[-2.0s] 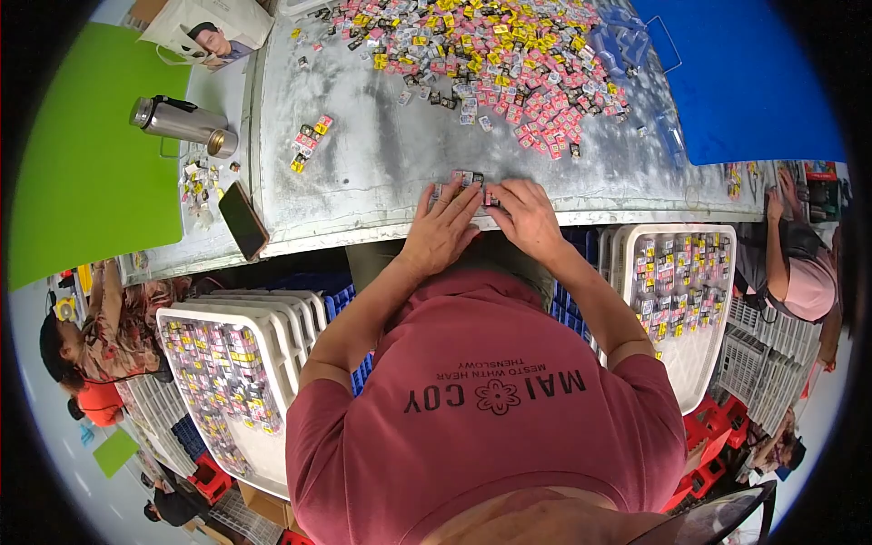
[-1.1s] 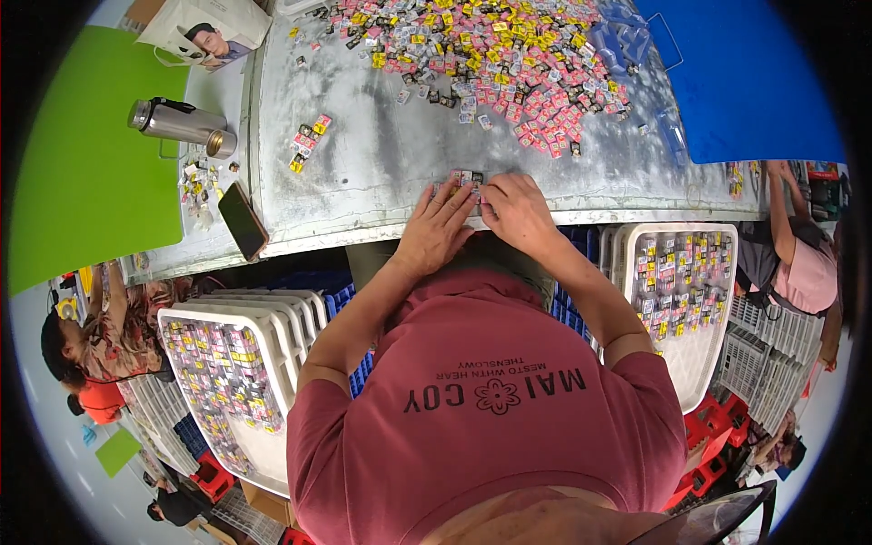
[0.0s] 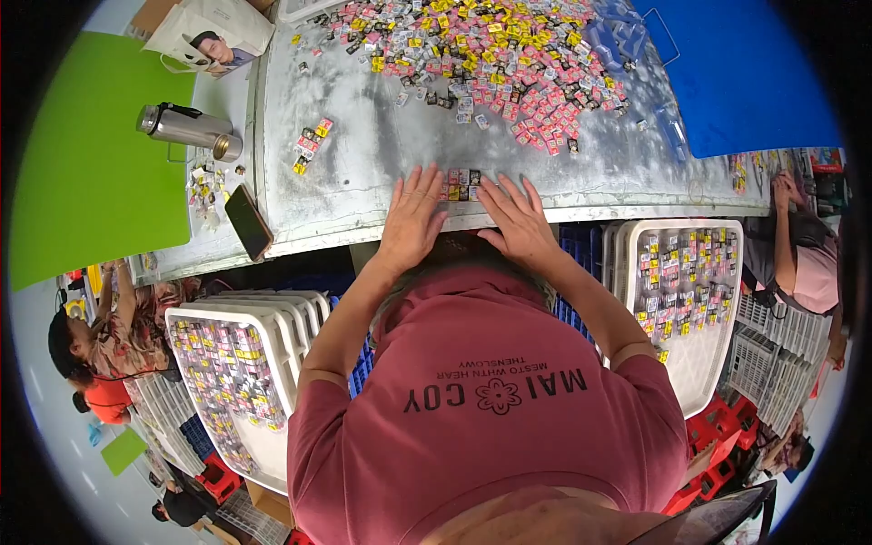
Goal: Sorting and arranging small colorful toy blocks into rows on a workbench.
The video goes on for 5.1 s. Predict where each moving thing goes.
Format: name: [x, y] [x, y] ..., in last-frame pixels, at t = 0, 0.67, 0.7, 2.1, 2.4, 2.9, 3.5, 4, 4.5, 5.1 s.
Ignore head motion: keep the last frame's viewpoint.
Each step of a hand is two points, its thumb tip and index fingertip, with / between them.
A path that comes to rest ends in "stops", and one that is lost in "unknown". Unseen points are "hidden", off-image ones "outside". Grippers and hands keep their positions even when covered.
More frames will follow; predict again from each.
clear pack of pink, grey and black blocks: [461, 185] [478, 192] [479, 192] [305, 133] stops
clear plastic case: hidden hidden hidden [673, 132] [674, 133] [585, 162] [476, 181] stops
short row of white, black and pink blocks: hidden hidden hidden hidden hidden hidden hidden hidden [449, 142] [482, 165]
left hand: [444, 216]/[442, 173] [466, 213]/[477, 168] [469, 211]/[479, 170] [314, 149]/[293, 119] [430, 125]/[419, 85] [461, 159]/[445, 113] [411, 160]/[412, 141] [430, 157]/[436, 137] [437, 157]/[442, 138] [471, 177]/[471, 159]
right hand: [484, 233]/[480, 191] [537, 191]/[540, 170] [539, 190]/[541, 170] [659, 141]/[669, 139] [668, 146]/[673, 151] [576, 170]/[576, 168] [512, 136]/[518, 127] [480, 152]/[476, 145] [465, 148]/[463, 136] [493, 172]/[487, 159]

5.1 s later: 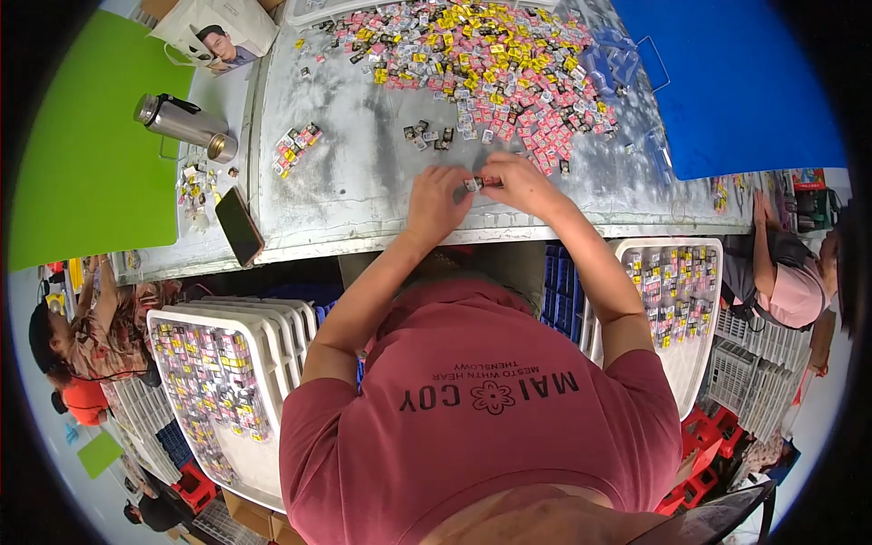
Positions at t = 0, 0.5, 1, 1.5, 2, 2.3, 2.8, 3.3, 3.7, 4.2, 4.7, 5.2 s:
long row of black, yellow and pink blocks: hidden hidden hidden [409, 163] [418, 155] [422, 152] [421, 161] [424, 163] [443, 156] [449, 154] [455, 153] [462, 151]
left hand: [465, 193]/[466, 176] [462, 195]/[464, 190] [413, 149]/[417, 134] [411, 167]/[409, 153] [422, 159]/[419, 144] [428, 153]/[421, 136] [429, 164]/[424, 147] [430, 165]/[425, 149] [449, 162]/[447, 144] stops
right hand: [487, 190]/[482, 177] [482, 192]/[482, 181] [469, 161]/[467, 150] [451, 154]/[446, 145] [448, 153]/[451, 146] [449, 154]/[452, 148] [457, 152]/[460, 146] [487, 121]/[487, 106] [468, 149]/[473, 141] [474, 152]/[477, 142] [491, 123]/[489, 111] [486, 149]/[485, 137]

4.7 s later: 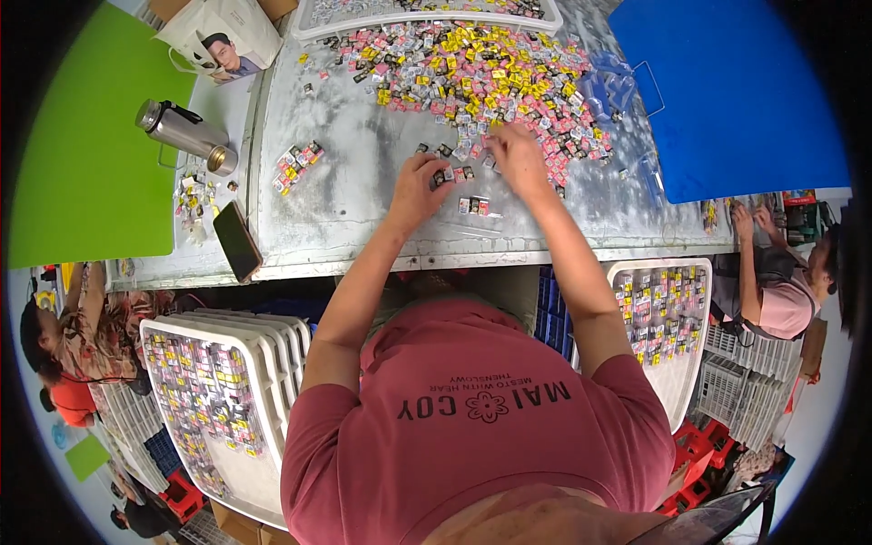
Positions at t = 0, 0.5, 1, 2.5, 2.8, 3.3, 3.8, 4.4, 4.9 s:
long row of black, yellow and pink blocks: [454, 176] [461, 174] [462, 175] [458, 175] [465, 174] [446, 178] [462, 173] [460, 178] [470, 224]
left hand: [449, 186]/[445, 164] [447, 187]/[448, 164] [441, 165]/[445, 148] [441, 185]/[444, 164] [447, 185]/[447, 164] [435, 188]/[433, 170] [441, 187]/[442, 165] [447, 188]/[446, 170] [456, 230]/[459, 212]
right hand: [491, 148]/[489, 136] [484, 173]/[484, 161] [487, 139]/[483, 126] [491, 164]/[494, 157] [492, 109]/[488, 94] [451, 183]/[448, 164] [491, 185]/[481, 165] [483, 186]/[476, 169] [494, 234]/[489, 219]

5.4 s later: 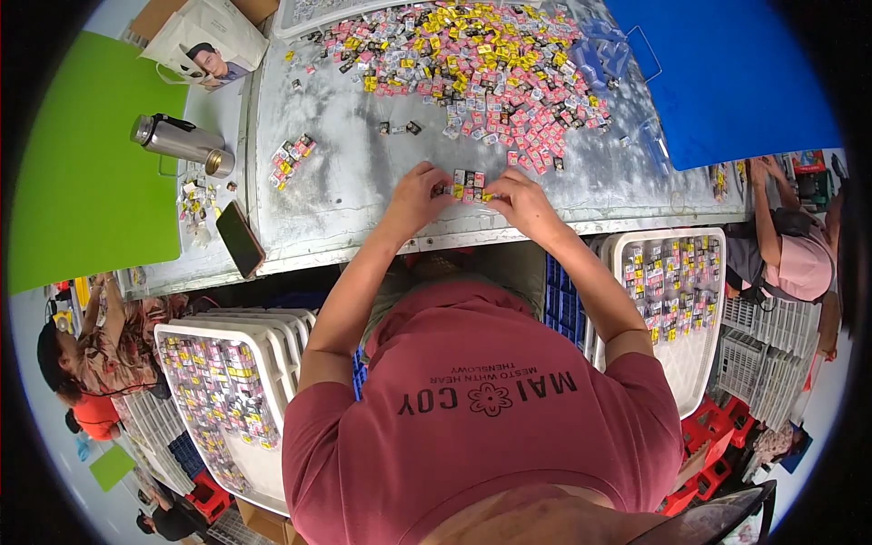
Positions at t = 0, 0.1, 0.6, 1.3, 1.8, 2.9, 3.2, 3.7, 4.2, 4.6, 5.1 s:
clear plastic case: [467, 191] [467, 191] [467, 191] [467, 191] [467, 191] [421, 185] [310, 148] [301, 153] [293, 162] stops
clear plastic case: hidden hidden hidden hidden hidden [646, 143] [566, 150] [460, 211] [451, 196] stops
long row of black, yellow and pink blocks: [465, 193] [464, 193] [466, 192] [477, 192] [477, 192] [426, 183] [313, 145] [303, 155] [293, 163] stops
left hand: [449, 200]/[448, 184] [446, 201]/[447, 186] [450, 197]/[449, 186] [463, 216]/[467, 181] [463, 224]/[469, 176] [422, 198]/[419, 160] [319, 155]/[302, 130] [312, 169]/[291, 135] [377, 144]/[373, 116] [396, 155]/[393, 137] [404, 147]/[403, 125]
right hand: [489, 204]/[487, 190] [484, 207]/[486, 191] [472, 198]/[484, 188] [487, 220]/[489, 189] [611, 150]/[620, 140] [649, 143]/[653, 145] [578, 157]/[583, 157] [476, 223]/[480, 215] [468, 154]/[464, 136] [446, 144]/[437, 126] [421, 141]/[417, 128]

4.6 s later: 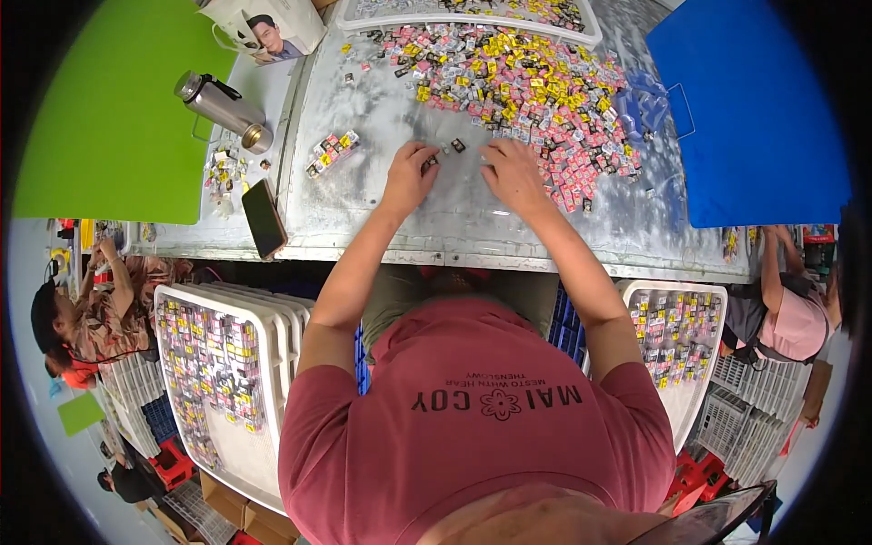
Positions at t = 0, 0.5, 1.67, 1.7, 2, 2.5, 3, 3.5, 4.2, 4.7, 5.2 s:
short row of black and white blocks: [443, 153] [450, 151] [462, 157] [462, 158] [460, 156] [461, 156] [467, 157] [497, 221] stops
left hand: [434, 167]/[436, 150] [444, 162]/[447, 140] [444, 171]/[441, 161] [445, 170]/[439, 162] [444, 168]/[431, 162] [448, 167]/[442, 151] [461, 163]/[463, 146] [488, 226]/[494, 212] [484, 227]/[485, 216] [471, 123]/[462, 89] [447, 190]/[453, 155]
right hand: [485, 167]/[480, 148] [462, 159]/[460, 146] [485, 168]/[482, 147] [488, 167]/[485, 146] [504, 156]/[503, 139] [501, 143]/[497, 133] [478, 166]/[475, 154] [506, 230]/[506, 215] [508, 230]/[507, 217] [480, 174]/[484, 134] [482, 168]/[480, 131]

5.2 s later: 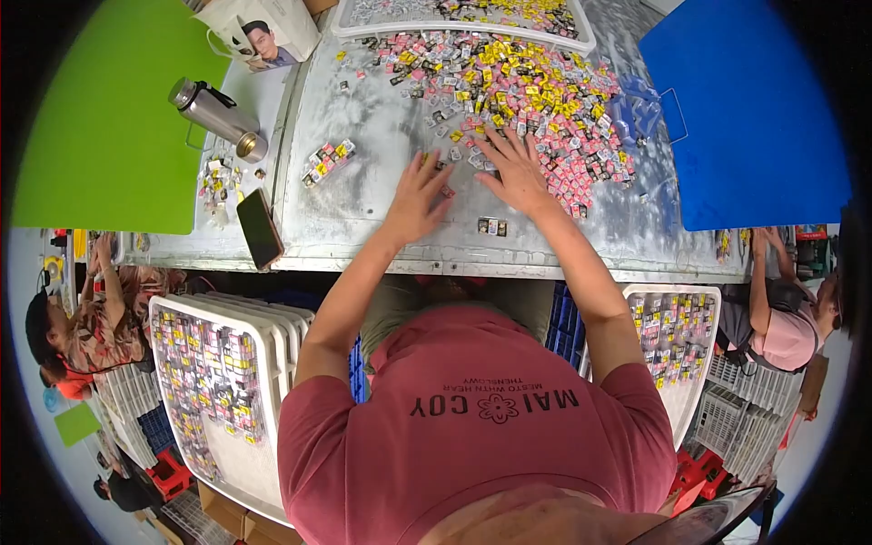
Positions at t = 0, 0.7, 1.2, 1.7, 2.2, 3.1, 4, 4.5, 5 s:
left hand: [443, 199]/[449, 164] [416, 193]/[422, 179] [415, 192]/[409, 182] [416, 195]/[401, 187] [418, 201]/[411, 181] stops
right hand: [478, 176]/[475, 140] [463, 193]/[462, 178] [444, 172]/[438, 163] [436, 170]/[434, 168] [433, 199]/[431, 190] [449, 165]/[443, 158] [438, 152]/[423, 140] [456, 194]/[443, 172] [465, 185]/[450, 172]

